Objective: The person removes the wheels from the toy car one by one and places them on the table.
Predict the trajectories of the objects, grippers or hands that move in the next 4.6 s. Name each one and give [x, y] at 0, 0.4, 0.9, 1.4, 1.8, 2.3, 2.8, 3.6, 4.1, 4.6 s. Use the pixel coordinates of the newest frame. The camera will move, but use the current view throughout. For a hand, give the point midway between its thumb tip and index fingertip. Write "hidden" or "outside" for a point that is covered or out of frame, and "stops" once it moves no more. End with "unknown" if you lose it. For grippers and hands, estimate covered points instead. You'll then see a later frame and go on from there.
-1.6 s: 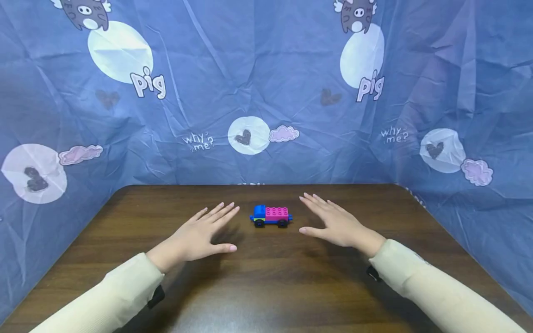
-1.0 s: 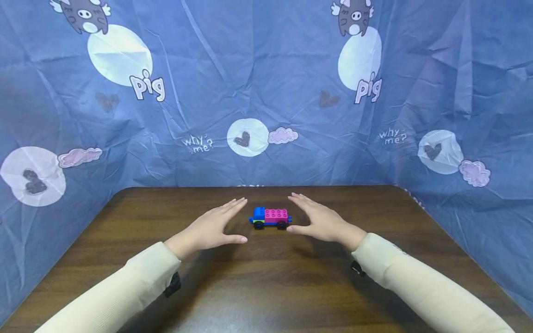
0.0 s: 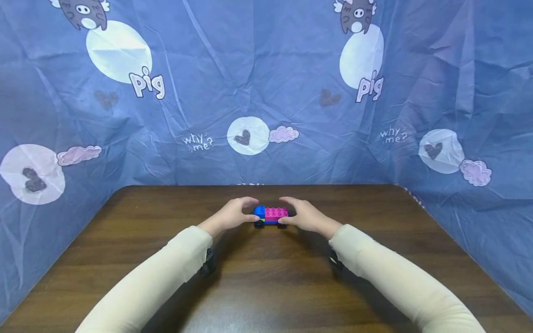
blue and pink toy car: [271, 216] [271, 216] [270, 215] [270, 215] [268, 215] [269, 214] [273, 215] [280, 226] [283, 223] [283, 223]
black toy wheel: [259, 224] [259, 224] [259, 224] [258, 223] [258, 225] [257, 222] [257, 218] [264, 227] [268, 223] [270, 221]
black toy wheel: [282, 225] [282, 225] [281, 224] [280, 224] [280, 224] [281, 225] [282, 229] [288, 244] stops
left hand: [257, 208] [259, 209] [258, 210] [257, 210] [257, 211] [259, 206] [263, 202] [272, 210] [269, 204] [265, 221]
right hand: [275, 207] [272, 210] [270, 212] [268, 212] [268, 213] [270, 213] [267, 217] [270, 228] [275, 225] [276, 225]

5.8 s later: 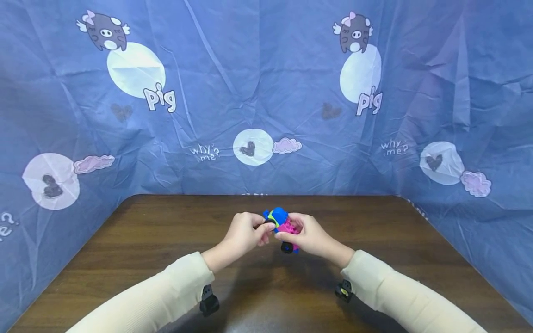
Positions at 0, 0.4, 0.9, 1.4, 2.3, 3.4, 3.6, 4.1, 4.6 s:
blue and pink toy car: [283, 227] [287, 225] [291, 222] [295, 217] [296, 222] stops
black toy wheel: [272, 228] [274, 229] [267, 223] [264, 219] [259, 217] [250, 221] stops
black toy wheel: [287, 247] [290, 245] [296, 241] [297, 235] [295, 238] [293, 235] stops
left hand: [269, 228] [274, 230] [267, 224] [261, 219] [254, 215] [245, 216] stops
right hand: [275, 229] [279, 226] [283, 222] [287, 216] [287, 222] stops

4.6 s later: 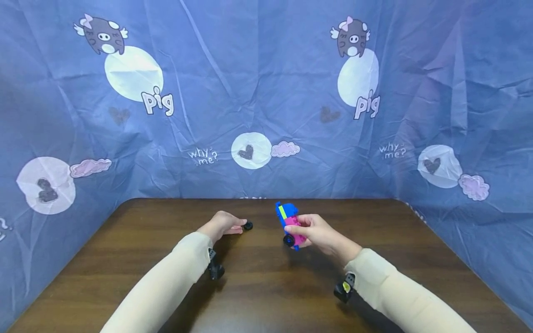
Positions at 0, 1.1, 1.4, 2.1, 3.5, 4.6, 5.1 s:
black toy wheel: [289, 240] [288, 239] [288, 236] [285, 234] [273, 234] [242, 217] [238, 221]
left hand: [242, 219] [280, 241] [284, 241] [285, 238] [268, 235] [239, 217] [235, 217]

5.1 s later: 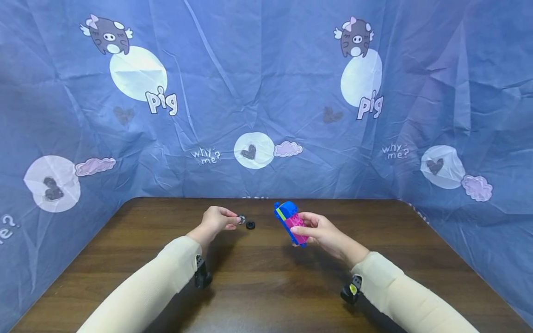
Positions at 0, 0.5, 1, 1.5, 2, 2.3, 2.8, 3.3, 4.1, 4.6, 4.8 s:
left hand: [237, 216] [235, 218] [234, 222] [229, 215] [239, 201] [257, 207] [269, 216] [270, 218] [267, 216] [268, 220] [267, 222]

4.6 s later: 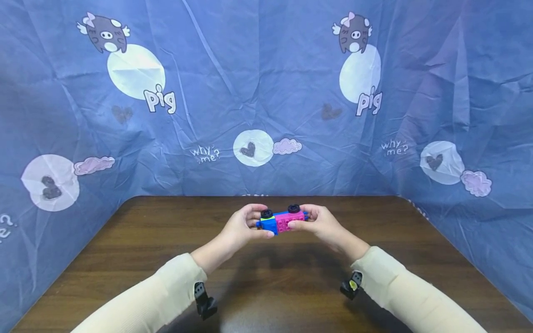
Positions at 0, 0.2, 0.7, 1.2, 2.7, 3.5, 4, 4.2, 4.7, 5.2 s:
blue and pink toy car: [282, 222] [281, 223] [279, 221] [281, 221] [287, 234] [283, 241] stops
black toy wheel: [293, 208] [293, 209] [289, 205] [292, 207] [288, 220] [282, 226] [284, 220] [277, 214] [254, 213] [240, 216]
black toy wheel: [266, 214] [265, 216] [263, 219] [265, 222] [272, 247] [269, 253] stops
left hand: [268, 218] [267, 220] [269, 223] [271, 226] [284, 220] [277, 228] [280, 222] [273, 216] [252, 216] [237, 218]
right hand: [285, 216] [285, 216] [282, 216] [278, 217] [277, 229] [274, 234] stops

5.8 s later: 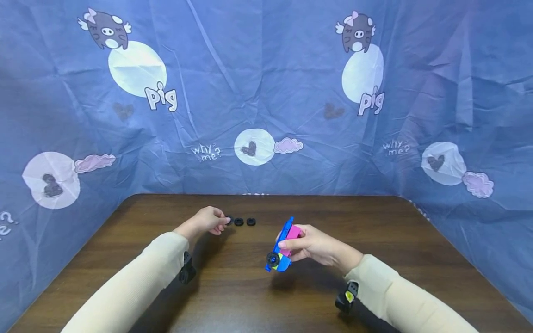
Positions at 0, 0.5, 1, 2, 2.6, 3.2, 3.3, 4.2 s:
blue and pink toy car: [285, 246] [287, 246] [287, 246] [289, 237] [290, 232] stops
black toy wheel: [272, 259] [275, 260] [277, 260] [275, 248] [276, 241] [277, 235] stops
left hand: [228, 220] [229, 221] [227, 220] [222, 219] [253, 228] [273, 230] stops
right hand: [275, 238] [276, 239] [278, 239] [279, 231] [280, 226] stops

